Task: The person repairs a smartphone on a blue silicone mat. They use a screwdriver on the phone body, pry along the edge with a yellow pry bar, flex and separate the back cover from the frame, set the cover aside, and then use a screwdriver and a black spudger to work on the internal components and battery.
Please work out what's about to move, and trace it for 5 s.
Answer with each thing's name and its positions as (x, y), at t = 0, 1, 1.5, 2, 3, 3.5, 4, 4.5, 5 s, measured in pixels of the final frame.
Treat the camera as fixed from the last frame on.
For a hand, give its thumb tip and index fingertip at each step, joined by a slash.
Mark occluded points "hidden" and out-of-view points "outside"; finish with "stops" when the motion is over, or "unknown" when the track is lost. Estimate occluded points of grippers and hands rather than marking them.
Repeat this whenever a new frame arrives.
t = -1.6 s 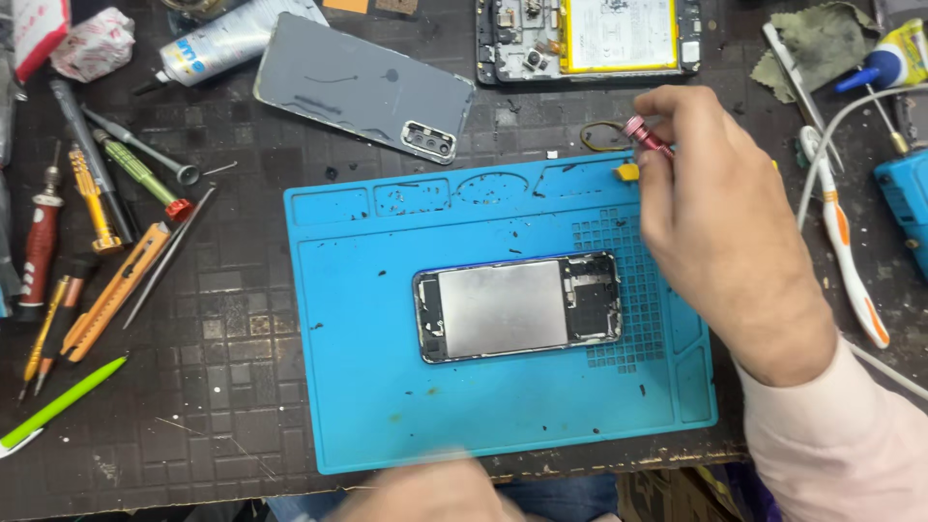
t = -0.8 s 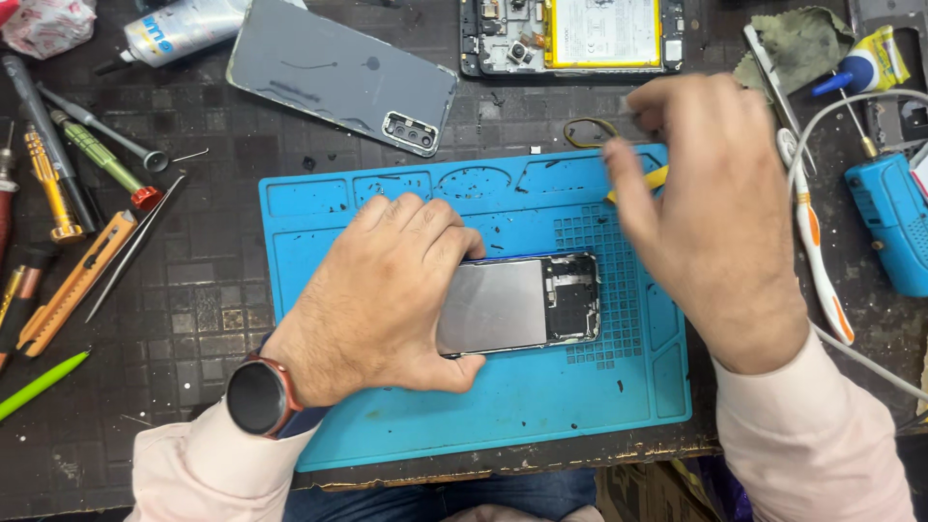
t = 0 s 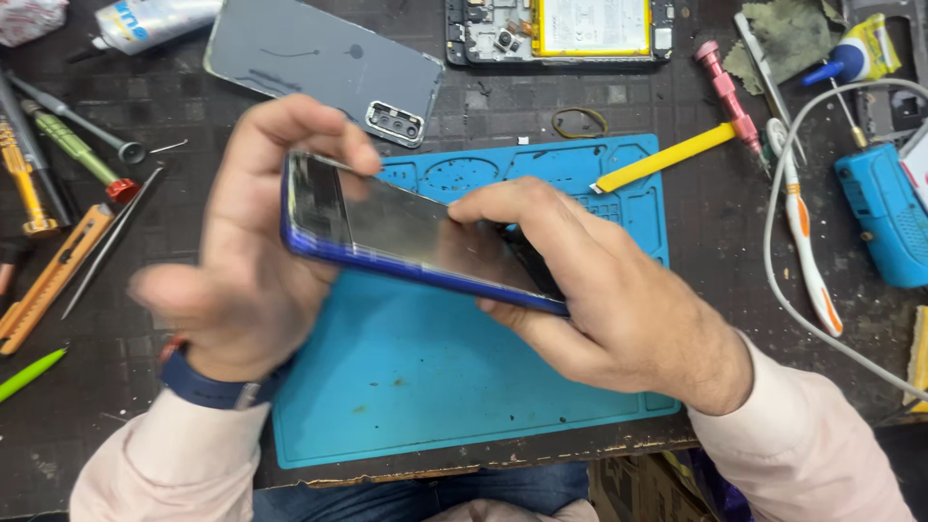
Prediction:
blue smartphone: (428, 239) (360, 224) (339, 210) (285, 205) (202, 106) (175, 61) (149, 25) (140, 8) (158, 13)
yellow pry tool with metal blade: (664, 158) (621, 163) (583, 132) (561, 231) (483, 164) (426, 132) (381, 98) (318, 122) (324, 94)
left hand: (263, 302)/(348, 128) (337, 233)/(342, 169) (343, 249)/(322, 147) (307, 223)/(248, 170) (223, 89)/(160, 73) (185, 29)/(143, 11) outside outside outside
right hand: (496, 309)/(461, 212) (594, 190)/(590, 152) (523, 147)/(545, 101) (441, 193)/(446, 147) (324, 121)/(348, 100) (285, 82)/(300, 52) (266, 57)/(277, 29) (254, 84)/(235, 49) (261, 20)/(273, 19)

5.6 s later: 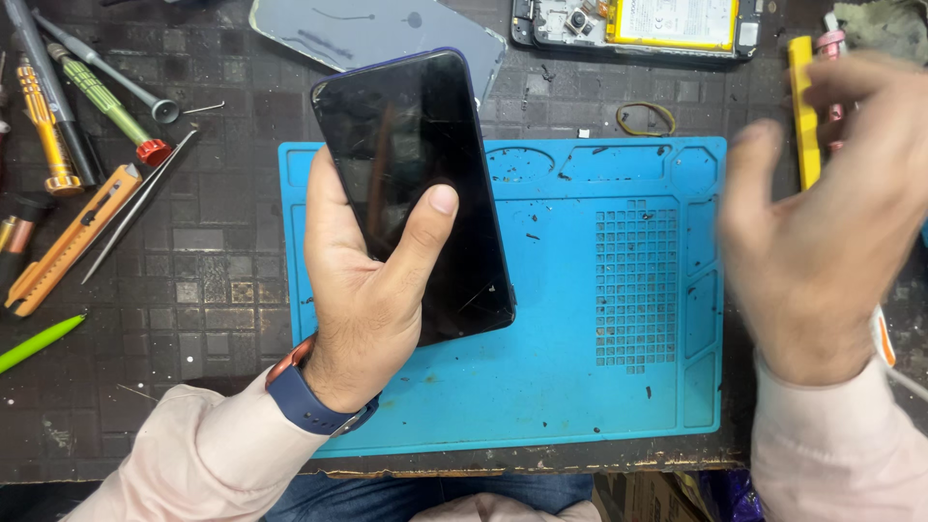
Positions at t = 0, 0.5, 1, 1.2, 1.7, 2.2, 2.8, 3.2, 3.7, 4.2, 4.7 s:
blue smartphone: (413, 196) (418, 180) (428, 180) (418, 179) (392, 167) (378, 164) (348, 182) (353, 174) (361, 177) (357, 186) (359, 197)
small black SIM tray: hidden hidden (512, 276) (518, 269) (489, 254) (530, 196) (566, 124) (548, 112) stops
left hand: (448, 196)/(410, 142) (444, 180)/(412, 132) (455, 176)/(420, 126) (443, 168)/(409, 119) (418, 158)/(383, 109) (405, 155)/(362, 96) (389, 187)/(380, 118) (427, 192)/(373, 108) (445, 198)/(384, 115) (447, 207)/(377, 111) (449, 223)/(373, 123)
right hand: (760, 160)/(783, 125) (517, 290)/(522, 290) (530, 302)/(540, 305) (537, 292)/(541, 290) (514, 267)/(513, 263) (563, 193)/(560, 190) (605, 124)/(616, 114) (492, 279)/(474, 239) (484, 307)/(470, 295) (486, 320)/(470, 298) (489, 326)/(470, 301)

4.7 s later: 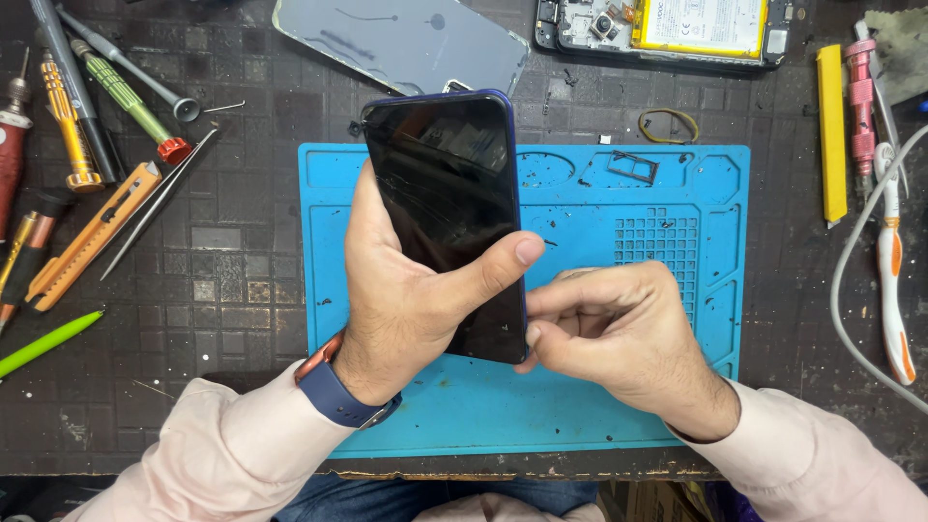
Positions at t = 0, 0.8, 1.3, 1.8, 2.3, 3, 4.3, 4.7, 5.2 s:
blue smartphone: (450, 222) (451, 244) (444, 245) (462, 253) (469, 282) (470, 314) (449, 336) (461, 327) (459, 330)
left hand: (531, 248)/(461, 157) (518, 271)/(462, 169) (501, 267)/(450, 184) (505, 280)/(459, 192) (499, 308)/(475, 225) (495, 379)/(483, 262) (425, 395)/(441, 281) (433, 367)/(458, 270) (429, 363)/(452, 274)
right hand: (540, 335)/(522, 312) (532, 346)/(529, 333) (516, 327)/(494, 274) (522, 302)/(507, 260) (541, 280)/(537, 183) (566, 273)/(547, 246) (552, 372)/(488, 269) (551, 369)/(517, 276) (555, 372)/(519, 282)

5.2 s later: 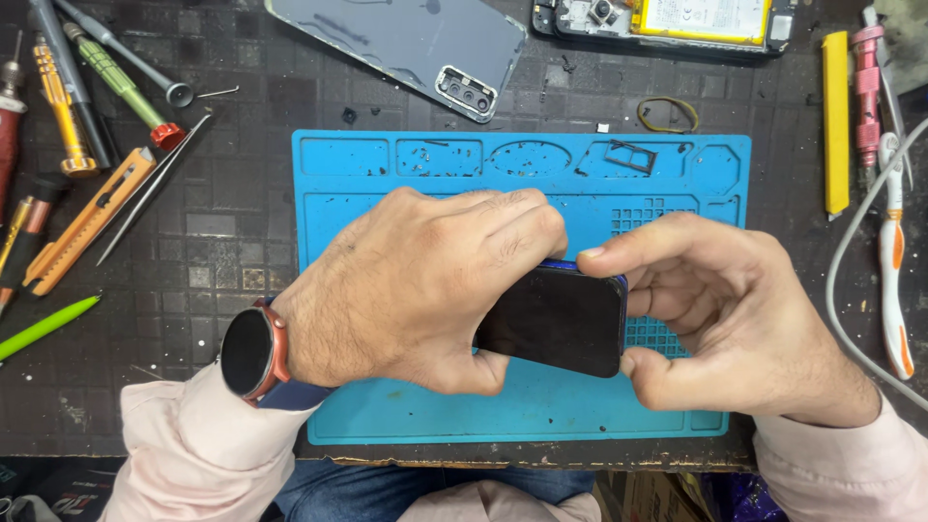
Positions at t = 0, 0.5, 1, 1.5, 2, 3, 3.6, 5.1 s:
blue smartphone: (529, 316) (530, 322) (510, 259) (540, 266) (545, 243) (543, 233) (546, 243) (457, 239)
left hand: (497, 351)/(531, 255) (497, 359)/(528, 260) (494, 341)/(503, 179) (522, 349)/(532, 184) (522, 290)/(520, 158) (519, 293)/(512, 161) (520, 311)/(518, 194) (409, 191)/(510, 199)
right hand: (631, 363)/(594, 266) (642, 367)/(614, 278) (592, 317)/(582, 302) (641, 275)/(634, 265) (667, 256)/(670, 233) (640, 226)/(655, 213) (632, 249)/(643, 240) (587, 326)/(567, 309)

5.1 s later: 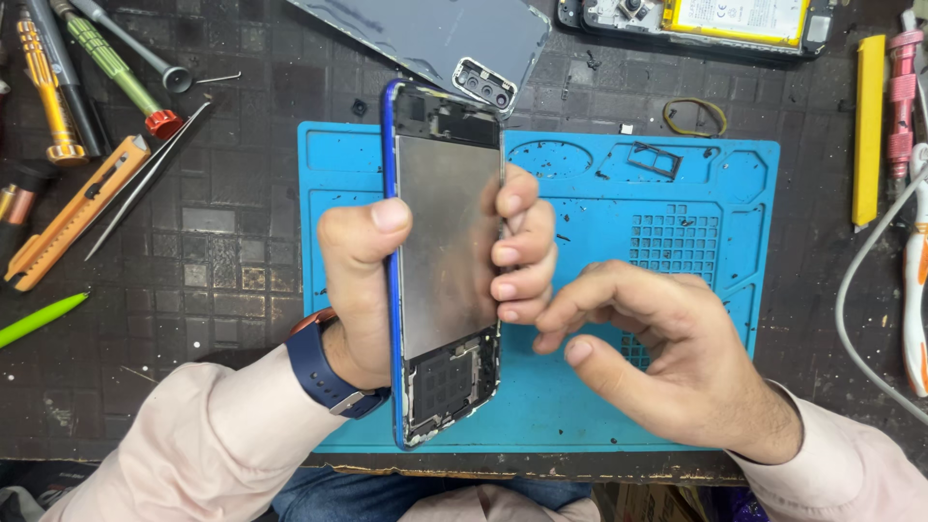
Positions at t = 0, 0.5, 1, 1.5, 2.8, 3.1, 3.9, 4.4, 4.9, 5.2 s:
blue smartphone: (444, 261) (450, 257) (489, 213) (487, 217) (524, 243) (538, 251) (560, 278) stops
left hand: (394, 216)/(501, 217) (423, 227)/(506, 204) (571, 241)/(492, 155) (574, 255)/(492, 159) (591, 301)/(523, 189) (598, 310)/(527, 201) (584, 346)/(543, 237) (576, 351)/(537, 248) (566, 347)/(532, 240) (560, 342)/(530, 233)
right hand: (575, 344)/(556, 326) (588, 324)/(564, 311) (584, 338)/(563, 285) (575, 329)/(563, 277) (572, 336)/(573, 289) (586, 317)/(576, 276) (676, 284)/(654, 234) (666, 298)/(654, 252) (672, 290)/(647, 256) (667, 289)/(647, 260)

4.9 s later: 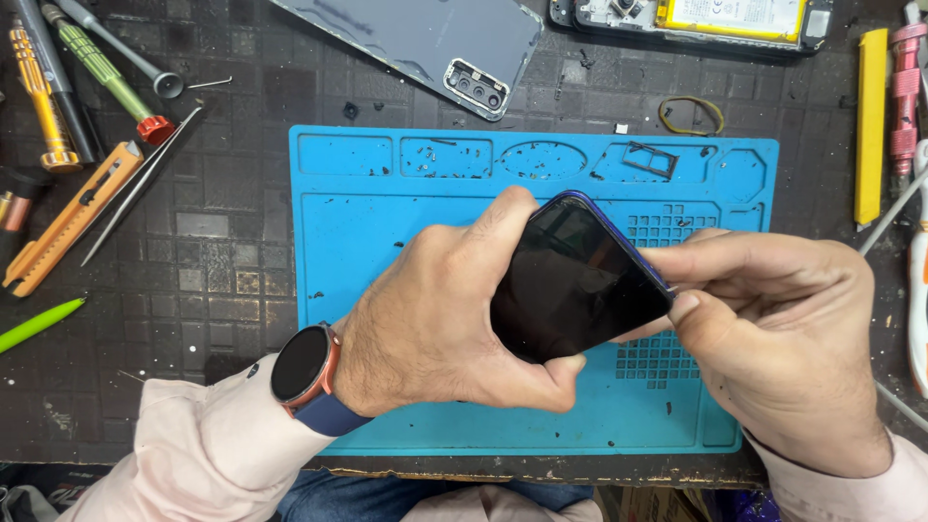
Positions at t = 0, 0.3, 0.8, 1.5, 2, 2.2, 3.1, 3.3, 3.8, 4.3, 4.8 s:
blue smartphone: (563, 290) (565, 289) (568, 300) (572, 324) (572, 330) (572, 349) (569, 324) (565, 315) (550, 299) (622, 263) (672, 202)
left hand: (566, 359)/(531, 249) (560, 353)/(529, 241) (558, 363)/(531, 257) (558, 387)/(544, 271) (556, 390)/(568, 245) (533, 357)/(634, 256) (594, 330)/(667, 302) (596, 332)/(668, 301) (601, 345)/(676, 330) (619, 335)/(686, 311) (715, 321)/(583, 125)
right hand: (675, 298)/(650, 264) (671, 297)/(650, 268) (674, 315)/(647, 286) (674, 339)/(640, 310) (680, 342)/(625, 231) (681, 362)/(669, 289) (703, 363)/(696, 332) (704, 356)/(691, 331) (700, 375)/(685, 337) (671, 343)/(723, 325) (649, 338)/(756, 365)

